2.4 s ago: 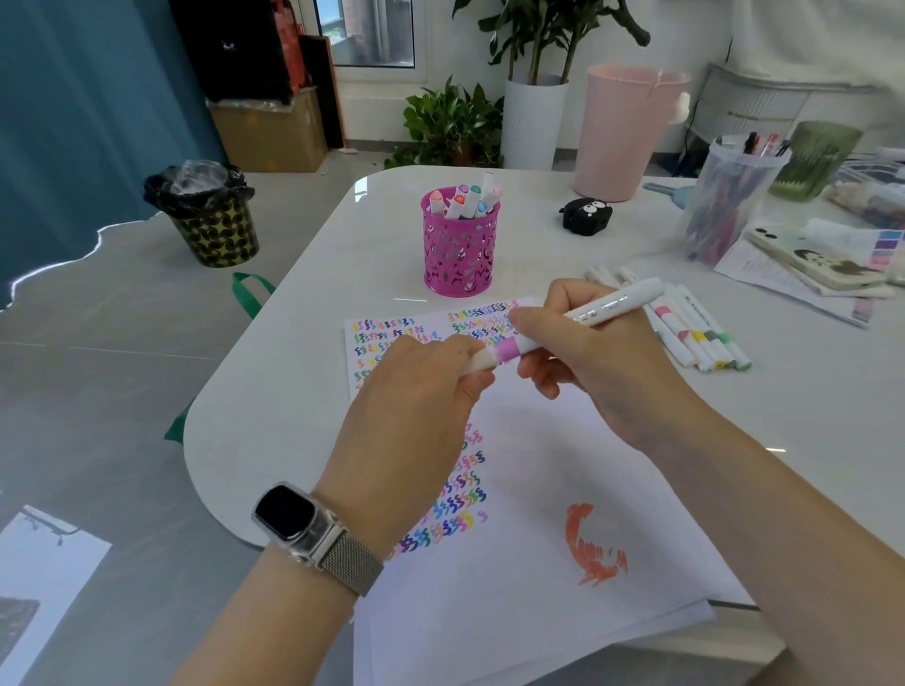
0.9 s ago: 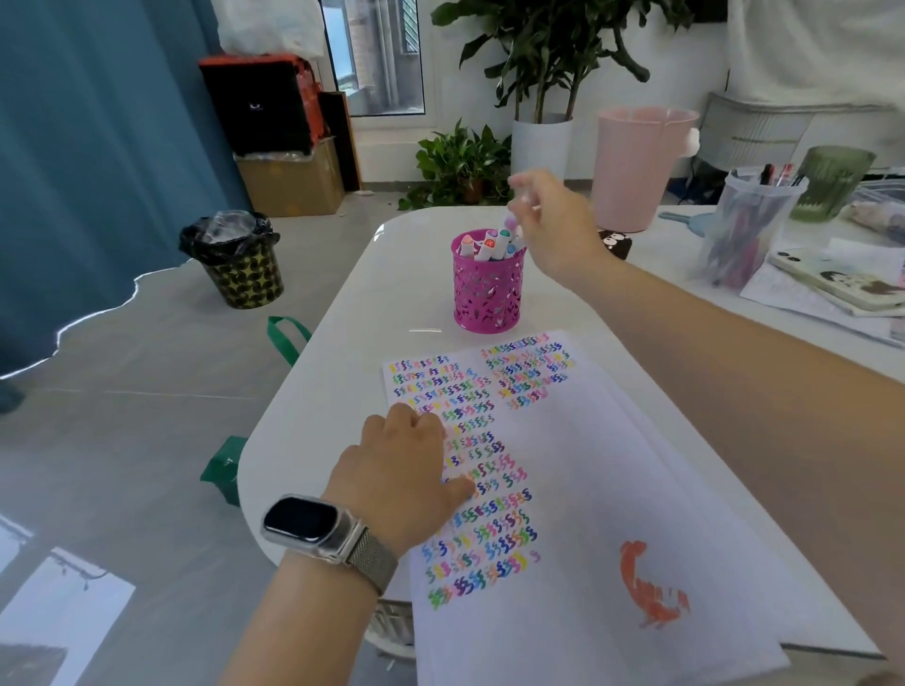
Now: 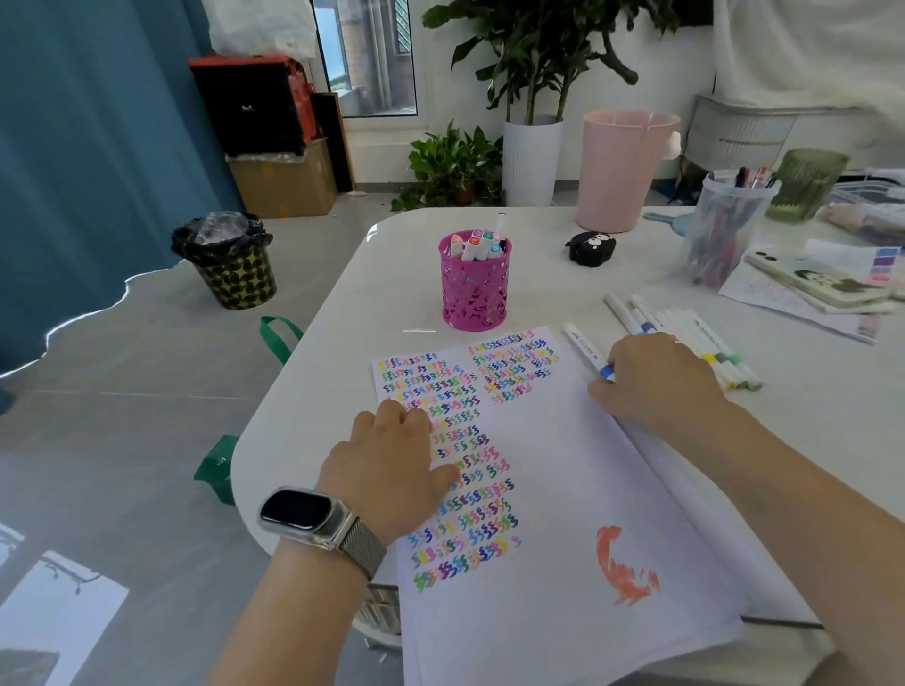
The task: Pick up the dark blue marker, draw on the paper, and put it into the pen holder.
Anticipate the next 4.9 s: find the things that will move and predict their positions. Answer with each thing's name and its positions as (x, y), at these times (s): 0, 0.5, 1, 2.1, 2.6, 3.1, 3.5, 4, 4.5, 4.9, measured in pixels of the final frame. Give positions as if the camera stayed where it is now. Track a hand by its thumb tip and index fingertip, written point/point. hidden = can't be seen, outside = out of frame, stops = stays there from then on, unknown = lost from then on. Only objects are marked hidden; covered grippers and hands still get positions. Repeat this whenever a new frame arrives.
dark blue marker: (591, 354) (566, 350) (579, 399) (590, 333) (611, 338) (594, 356) (596, 356) (664, 320) (603, 349) (576, 372)
left hand: (463, 452)/(434, 411) (525, 388)/(524, 369) (567, 412)/(523, 443) (516, 467)/(471, 432) (507, 489)/(457, 464) (507, 485)/(456, 431) (507, 486)/(454, 427) (485, 389)/(479, 416) (503, 397)/(501, 396) (516, 399)/(515, 418)
right hand: (607, 379)/(621, 385) (498, 399)/(500, 391) (592, 304)/(638, 354) (639, 279)/(551, 325) (565, 329)/(564, 341) (537, 360)/(563, 374) (539, 371)/(564, 376) (614, 290)/(594, 311) (549, 338)/(566, 363) (520, 357)/(572, 382)

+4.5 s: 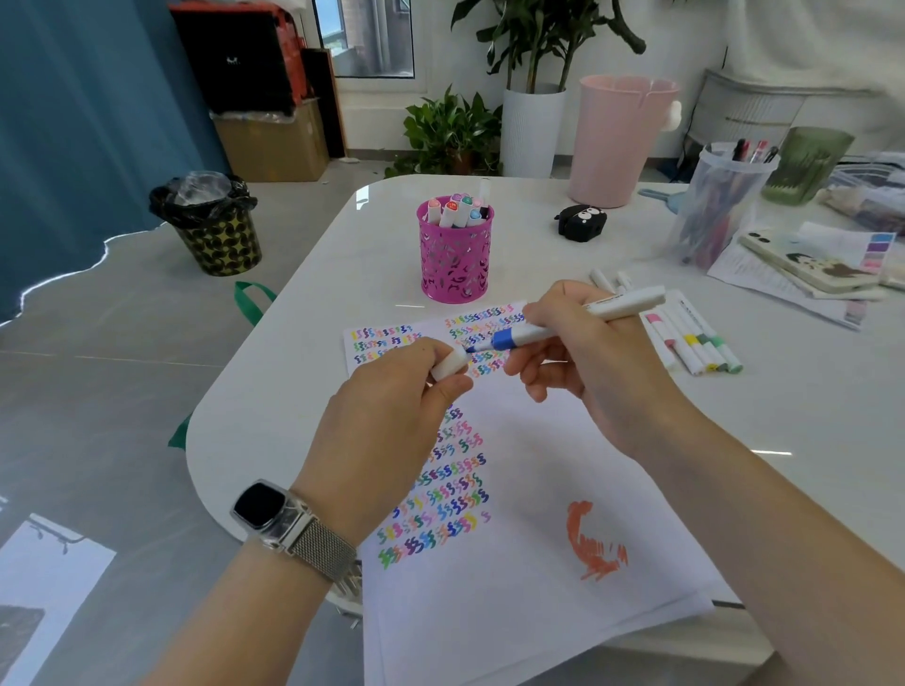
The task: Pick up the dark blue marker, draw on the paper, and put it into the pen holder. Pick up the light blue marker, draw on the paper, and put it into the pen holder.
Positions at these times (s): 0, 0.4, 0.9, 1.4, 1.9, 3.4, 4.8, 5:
dark blue marker: (573, 320) (541, 344) (515, 380) (459, 313) (536, 174) (421, 202) stops
light blue marker: (604, 283) (604, 283) (604, 283) hidden hidden (566, 339) (655, 272) (604, 310)
left hand: (468, 369)/(468, 368) (477, 370)/(479, 391) (447, 398)/(457, 436) (418, 325)/(437, 361) (415, 361)/(395, 341) (500, 405)/(472, 349) (490, 412)/(446, 417) (499, 449)/(444, 417)
right hand: (519, 308)/(535, 334) (488, 328)/(539, 355) (463, 373)/(511, 390) (500, 288)/(554, 236) (515, 164)/(572, 76) (489, 354)/(498, 367) (626, 236)/(585, 273) (529, 312)/(548, 327)

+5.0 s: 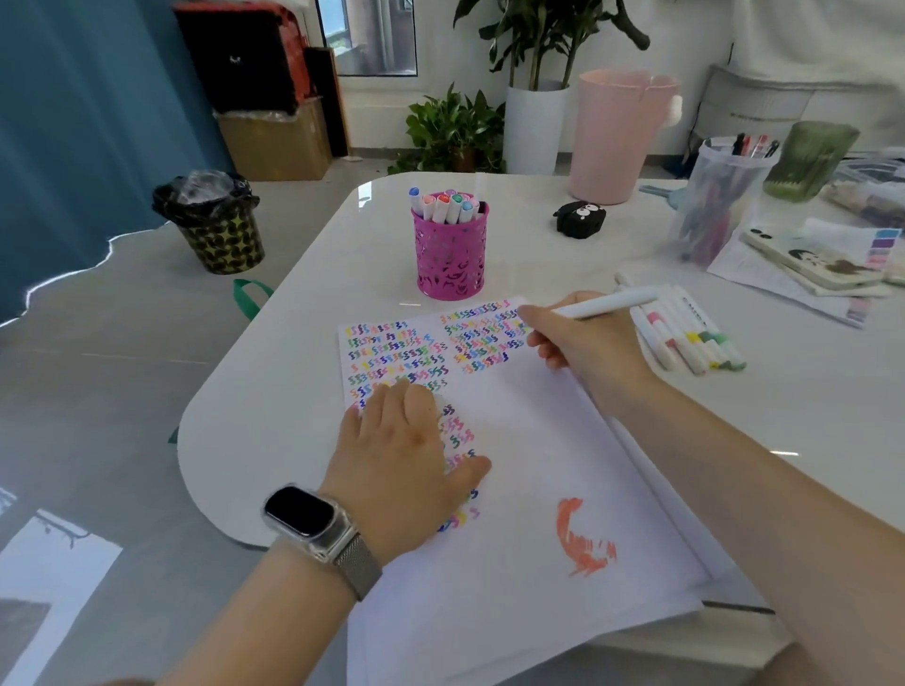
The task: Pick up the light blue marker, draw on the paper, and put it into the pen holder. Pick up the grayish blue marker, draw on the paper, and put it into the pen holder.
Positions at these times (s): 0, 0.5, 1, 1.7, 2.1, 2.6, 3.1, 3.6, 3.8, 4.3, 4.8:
light blue marker: (594, 306) (571, 322) (569, 320) (575, 325) (561, 339) (539, 374) (437, 374) (458, 188) hidden hidden hidden
grayish blue marker: (649, 335) (649, 335) (649, 335) (649, 335) (649, 335) (649, 335) (649, 335) (637, 329) (633, 327) (624, 322) (527, 329)
left hand: (490, 447)/(434, 414) (482, 452)/(423, 406) (489, 452)/(421, 407) (476, 362)/(470, 370) (497, 371)/(500, 373) (469, 396)/(478, 419) (444, 360)/(438, 399) (413, 368)/(422, 363) (408, 390)/(410, 387) (428, 396)/(431, 404) (494, 387)/(486, 390)
right hand: (522, 308)/(541, 324) (518, 331)/(545, 348) (519, 335)/(540, 345) (521, 311)/(512, 334) (492, 334)/(537, 359) (461, 354)/(521, 395) (442, 375)/(424, 349) (459, 149)/(452, 158) (573, 207)/(560, 195) (651, 342)/(661, 344) (486, 308)/(485, 346)

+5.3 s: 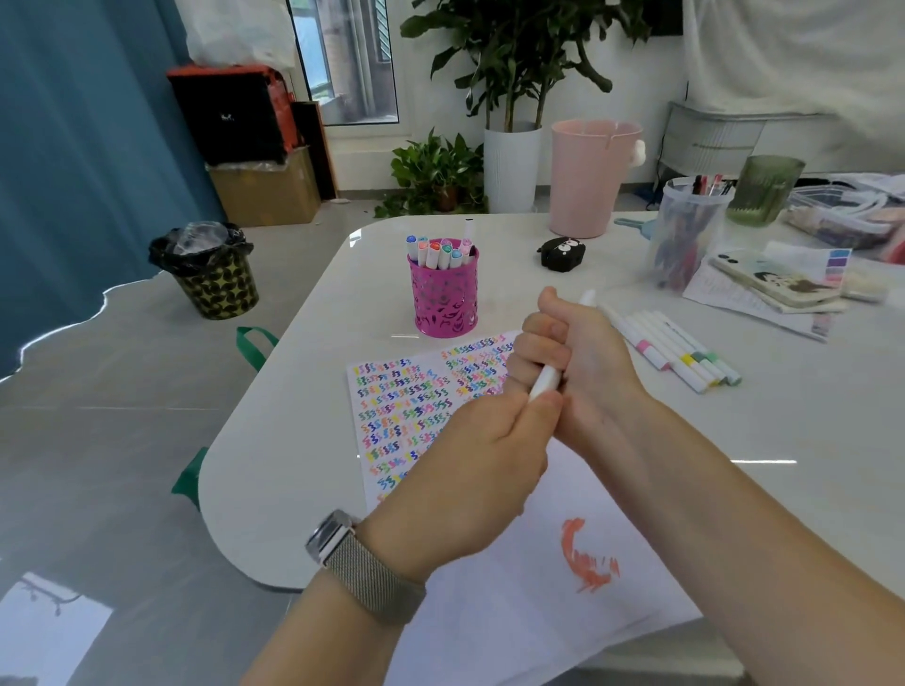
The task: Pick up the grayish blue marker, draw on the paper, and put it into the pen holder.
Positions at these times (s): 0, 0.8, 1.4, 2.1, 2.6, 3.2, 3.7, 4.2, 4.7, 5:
grayish blue marker: (549, 376) (503, 422) (506, 364) (675, 327) (602, 336) (570, 349) (569, 348) (583, 334) (527, 364) (524, 381)
left hand: (551, 381)/(539, 447) (462, 391)/(440, 361) (490, 422)/(462, 458) (416, 430)/(386, 479) (492, 475)/(454, 446) (493, 479)/(454, 424) (491, 485)/(451, 428) (448, 384)/(434, 414) (473, 398)/(462, 401) (473, 398)/(464, 411)
right hand: (537, 288)/(560, 334) (451, 392)/(471, 417) (510, 320)/(522, 348) (684, 294)/(715, 310) (534, 341)/(565, 357) (519, 359)/(545, 370) (521, 367)/(548, 373) (526, 322)/(523, 341) (481, 348)/(497, 379) (474, 380)/(498, 396)

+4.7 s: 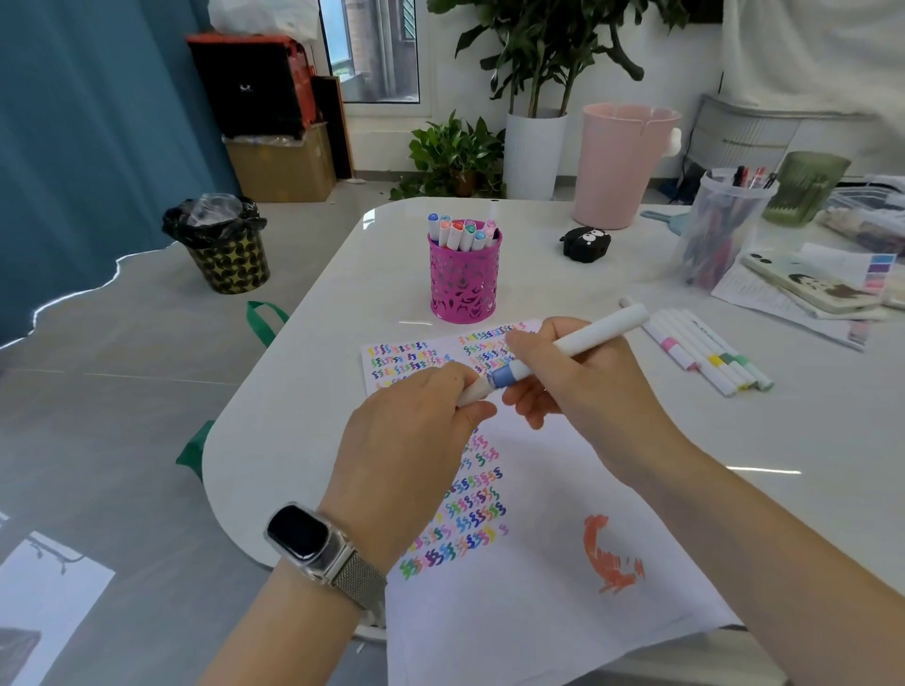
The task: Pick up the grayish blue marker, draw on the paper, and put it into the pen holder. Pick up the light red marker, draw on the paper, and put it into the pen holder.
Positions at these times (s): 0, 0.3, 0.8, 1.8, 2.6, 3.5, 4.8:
grayish blue marker: (554, 354) (550, 372) (543, 387) (512, 133) hidden hidden hidden
light red marker: (659, 334) (659, 334) (659, 334) (659, 334) (659, 334) (631, 290) (672, 319)
left hand: (494, 387)/(481, 389) (495, 386)/(483, 400) (493, 410)/(473, 432) (455, 438)/(442, 383) (453, 451)/(427, 417) (513, 379)/(489, 310) (482, 413)/(446, 431)
right hand: (506, 334)/(521, 368) (495, 368)/(521, 386) (487, 391)/(519, 404) (531, 110)/(541, 81) (645, 356)/(661, 357) (605, 289)/(598, 307) (658, 265)/(625, 311)

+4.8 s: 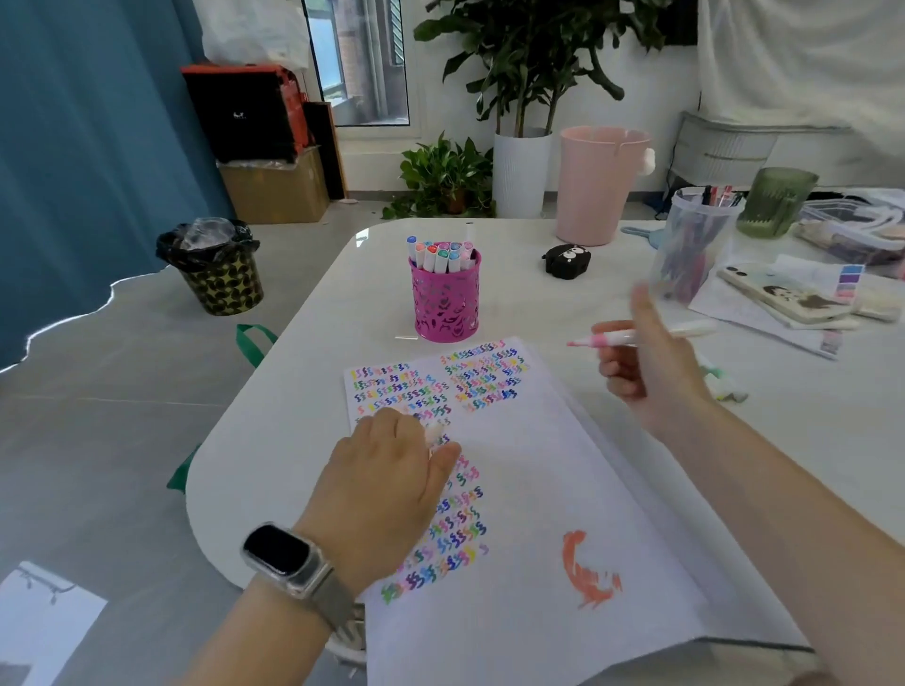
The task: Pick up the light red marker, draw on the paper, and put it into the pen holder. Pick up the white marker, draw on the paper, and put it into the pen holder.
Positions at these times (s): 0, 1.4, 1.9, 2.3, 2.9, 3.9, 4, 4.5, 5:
light red marker: (643, 335) (611, 342) (555, 365) (567, 357) (523, 389) (503, 200) (465, 211) hidden hidden
white marker: hidden (661, 375) (661, 375) (661, 375) (661, 375) hidden hidden hidden (600, 357)
left hand: (458, 433)/(425, 451) (484, 462)/(423, 449) (466, 387)/(460, 411) (466, 389)/(463, 398) (458, 419)/(477, 440) (432, 426)/(413, 405) (428, 444)/(408, 421) (419, 456)/(399, 446) (422, 462)/(404, 446)
right hand: (627, 284)/(598, 329) (549, 334)/(566, 357) (519, 346)/(514, 367) (535, 342)/(531, 363) (472, 368)/(521, 402) (496, 183)/(528, 148) (467, 187)/(488, 156) (513, 252)/(497, 228) (622, 368)/(621, 351)

